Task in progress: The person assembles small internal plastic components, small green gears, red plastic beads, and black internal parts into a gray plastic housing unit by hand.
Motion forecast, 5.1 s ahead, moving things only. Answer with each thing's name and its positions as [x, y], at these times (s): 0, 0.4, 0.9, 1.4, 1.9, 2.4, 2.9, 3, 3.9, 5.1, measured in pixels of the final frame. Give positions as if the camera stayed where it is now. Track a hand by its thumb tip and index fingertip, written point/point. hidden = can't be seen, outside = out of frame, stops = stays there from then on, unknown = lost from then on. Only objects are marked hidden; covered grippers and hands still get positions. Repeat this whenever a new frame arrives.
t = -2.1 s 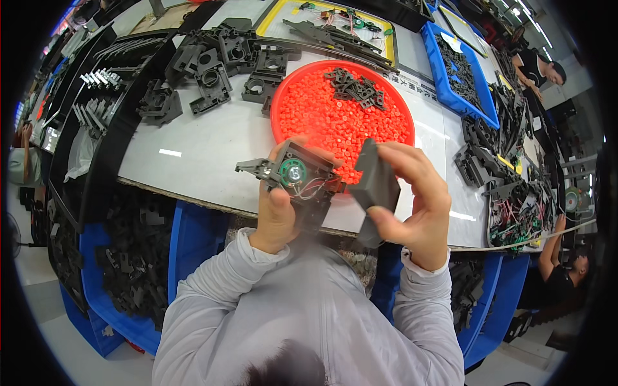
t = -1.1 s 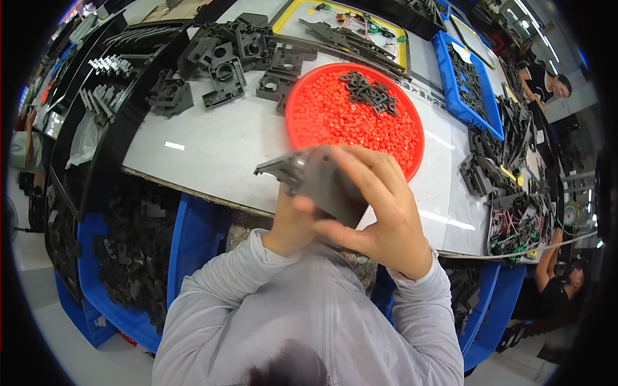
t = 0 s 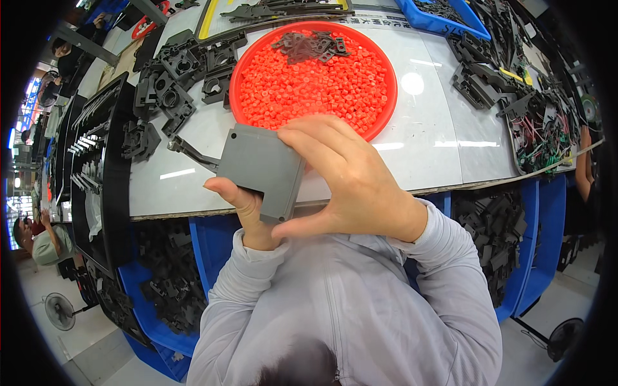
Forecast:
gray housing assembly with arm and green gear: [237, 172] [232, 171] [226, 171] [233, 157] [207, 158] [79, 205] [82, 190] [83, 186] [100, 186] hidden
gray plastic housing cover: [263, 169] [259, 168] [252, 162] [248, 151] [219, 152] [82, 196] [84, 188] [86, 184] hidden hidden
left hand: [196, 183]/[272, 138] [207, 162]/[257, 129] [207, 166]/[243, 113] [201, 143]/[255, 115] [173, 149]/[230, 109] [76, 211]/[71, 195] [81, 189]/[77, 188] [84, 186]/[79, 184] [91, 184]/[90, 174] [214, 171]/[196, 155]
right hand: [284, 222]/[289, 134] [279, 221]/[280, 135] [266, 182]/[266, 148] [256, 206]/[274, 112] [256, 218]/[256, 107] [314, 180]/[297, 142] [400, 165]/[399, 153] [400, 163]/[400, 150] [396, 162]/[393, 151] [409, 94]/[405, 91]

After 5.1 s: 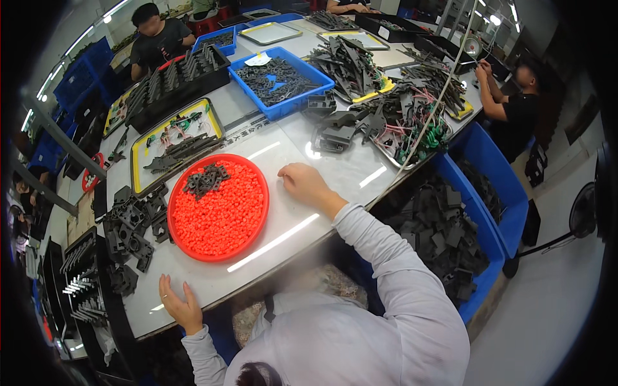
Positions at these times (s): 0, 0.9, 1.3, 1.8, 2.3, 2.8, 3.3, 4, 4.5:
gray open housing with round hole: [161, 228] [161, 228] [164, 245] [166, 247] [164, 249] [157, 260] [180, 260] [179, 255] [195, 255]
long gray plastic arm with wires: hidden [156, 162] [158, 159] [137, 85] [134, 120] [203, 217] [190, 218] [185, 239] [186, 249]
left hand: [183, 286]/[167, 277] [181, 249]/[169, 233] [183, 267]/[170, 252] [189, 269]/[172, 254] [177, 265]/[156, 239] [167, 271]/[155, 246] [187, 269]/[174, 233] [207, 271]/[178, 228] [228, 275]/[206, 232]
right hand: [287, 177]/[284, 176] [218, 155]/[218, 146] [167, 166]/[166, 149] [149, 82]/[152, 81] [179, 108]/[172, 108] [234, 217]/[230, 216] [224, 228]/[213, 223] [215, 242]/[210, 235] [213, 247]/[211, 238]

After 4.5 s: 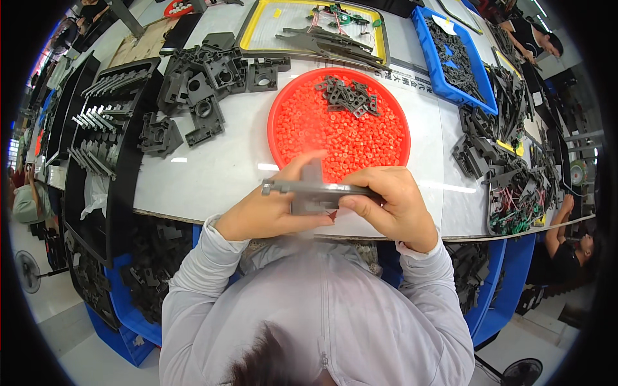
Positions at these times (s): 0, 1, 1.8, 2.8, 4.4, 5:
gray open housing with round hole: [312, 193] [260, 193] [290, 201] [295, 194] stops
long gray plastic arm with wires: [323, 191] [248, 158] [280, 158] [295, 171] [294, 167] [279, 167]
left hand: [324, 228]/[326, 162] [269, 198]/[286, 154] [286, 193]/[320, 172] [312, 201]/[312, 157] [317, 192]/[310, 151] [304, 193]/[305, 153]
right hand: [343, 198]/[346, 185] [361, 118]/[364, 111] [343, 200]/[336, 198] [354, 143]/[353, 138] [338, 186]/[330, 169] [339, 184]/[334, 176]

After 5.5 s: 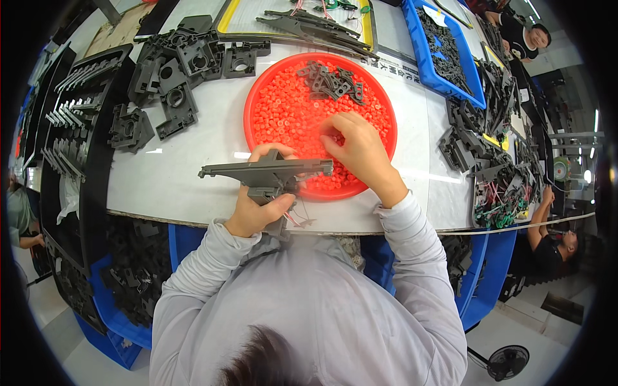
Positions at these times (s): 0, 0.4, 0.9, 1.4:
long gray plastic arm with wires: [267, 171] [263, 165] [254, 162] [257, 157]
left hand: [289, 199]/[285, 149] [288, 192]/[285, 145] [277, 188]/[281, 145] [283, 188]/[290, 147]
right hand: [328, 137]/[327, 129] [324, 164]/[323, 152] [310, 182]/[307, 169] [313, 185]/[307, 173]

